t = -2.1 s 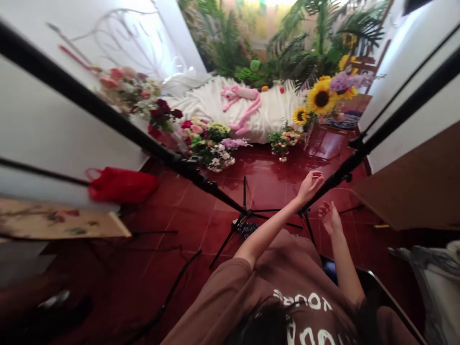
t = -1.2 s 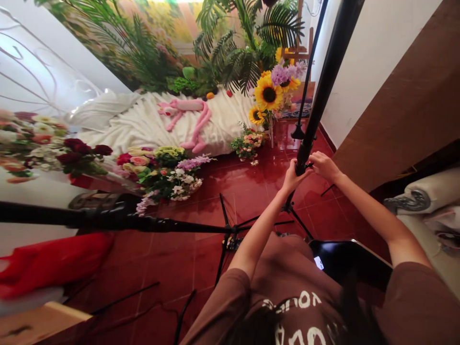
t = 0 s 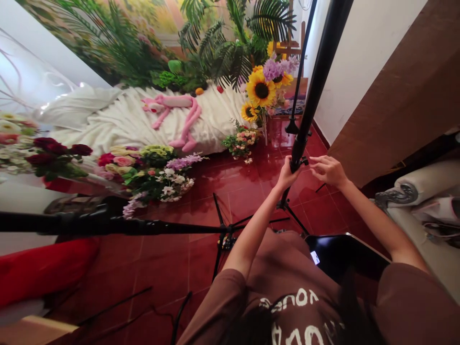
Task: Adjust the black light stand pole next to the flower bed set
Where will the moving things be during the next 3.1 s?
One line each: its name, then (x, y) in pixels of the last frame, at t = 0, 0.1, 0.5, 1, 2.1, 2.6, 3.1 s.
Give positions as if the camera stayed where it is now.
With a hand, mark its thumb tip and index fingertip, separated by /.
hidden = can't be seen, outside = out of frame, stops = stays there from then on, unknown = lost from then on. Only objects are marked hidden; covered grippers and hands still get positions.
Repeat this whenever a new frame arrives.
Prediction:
black light stand: (298, 151) (298, 150) (300, 141) (301, 139) (298, 142) stops
right hand: (312, 168)/(309, 166) (307, 167)/(307, 162) (284, 140)/(286, 151) (289, 91)/(295, 114) (302, 153)/(307, 153) (307, 158)/(300, 159) (305, 155)/(306, 163)

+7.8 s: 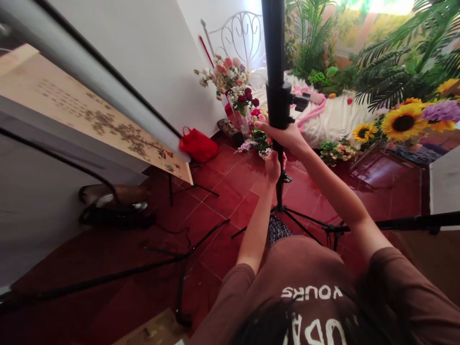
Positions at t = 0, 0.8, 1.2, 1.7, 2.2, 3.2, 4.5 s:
black light stand: (406, 223) (406, 223) (406, 223) (406, 223) (406, 223) (406, 223) outside
black light stand: (278, 139) (278, 148) (278, 145) (277, 148) (279, 150) (284, 169) (284, 169)
left hand: (271, 148)/(285, 160) (272, 151)/(285, 163) (270, 150)/(285, 162) (267, 148)/(285, 161) (268, 148)/(285, 163) (388, 217)/(384, 211) outside/(436, 226)
right hand: (256, 121)/(265, 129) (285, 178)/(290, 186) (288, 178)/(292, 183) (287, 180)/(291, 186) (289, 174)/(288, 189) (438, 234)/(441, 224) (433, 226)/(430, 214)

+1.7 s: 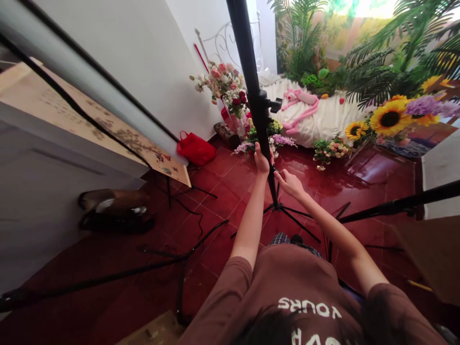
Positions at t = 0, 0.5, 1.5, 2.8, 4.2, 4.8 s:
black light stand: (397, 206) (397, 206) (397, 206) (434, 183) (450, 186) (428, 185)
black light stand: (264, 144) (267, 146) (268, 161) stops
left hand: (254, 143)/(271, 155) (255, 143)/(272, 157) (366, 201)/(364, 198) (430, 199)/(411, 209) (432, 207)/(419, 207) (412, 217)/(402, 208)
right hand: (275, 173)/(279, 179) (277, 168)/(277, 182) (415, 216)/(418, 207) (412, 210)/(409, 199) outside (423, 184)/(437, 184)

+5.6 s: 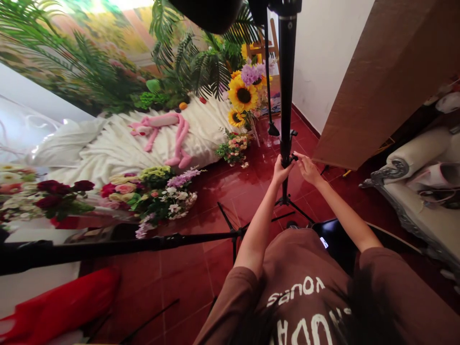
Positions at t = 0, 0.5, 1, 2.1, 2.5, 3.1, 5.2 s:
black light stand: (285, 144) (285, 145) (284, 144) (290, 155) stops
black light stand: (152, 244) (152, 244) (152, 244) (152, 244) (152, 244) (122, 239) (122, 243)
left hand: (295, 162)/(290, 159) (295, 163)/(289, 159) (295, 162)/(289, 159) (221, 240)/(225, 245) (120, 261)/(147, 238) (117, 261)/(153, 239) unknown
right hand: (298, 162)/(293, 154) (294, 153)/(293, 151) (292, 153)/(293, 152) (276, 180)/(278, 187) (198, 222)/(204, 228) (170, 234)/(187, 238) (124, 263)/(127, 249)

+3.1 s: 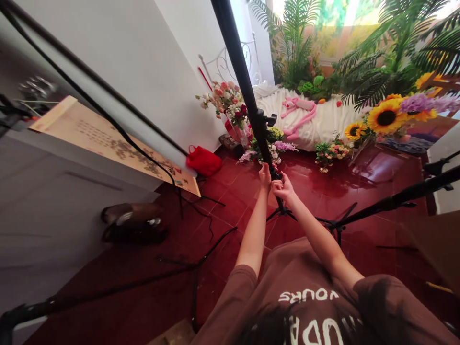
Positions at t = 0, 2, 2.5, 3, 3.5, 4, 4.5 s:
black light stand: (266, 155) (267, 157) (268, 161) (269, 161) (268, 162) (269, 162) (269, 169)
right hand: (280, 172)/(284, 183) (265, 167)/(268, 162) (277, 173)/(278, 171) unknown

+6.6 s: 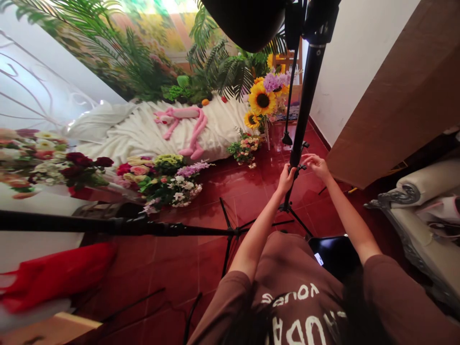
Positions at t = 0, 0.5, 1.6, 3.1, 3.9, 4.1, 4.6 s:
black light stand: (296, 153) (298, 144) (298, 150) (295, 151) (297, 162) stops
black light stand: (155, 229) (155, 229) (155, 229) (155, 229) (155, 229) (155, 229) (146, 224)
left hand: (295, 167)/(294, 169) (298, 173)/(293, 165) (298, 169)/(296, 165) (298, 171)/(295, 166) (248, 220)/(249, 221) (188, 249)/(195, 246) (158, 230)/(158, 224)
right hand: (304, 165)/(303, 166) (282, 152)/(288, 159) (305, 168)/(299, 165) (307, 168)/(303, 164) (294, 179)/(293, 183) (279, 190)/(278, 191) (188, 225)/(185, 236)

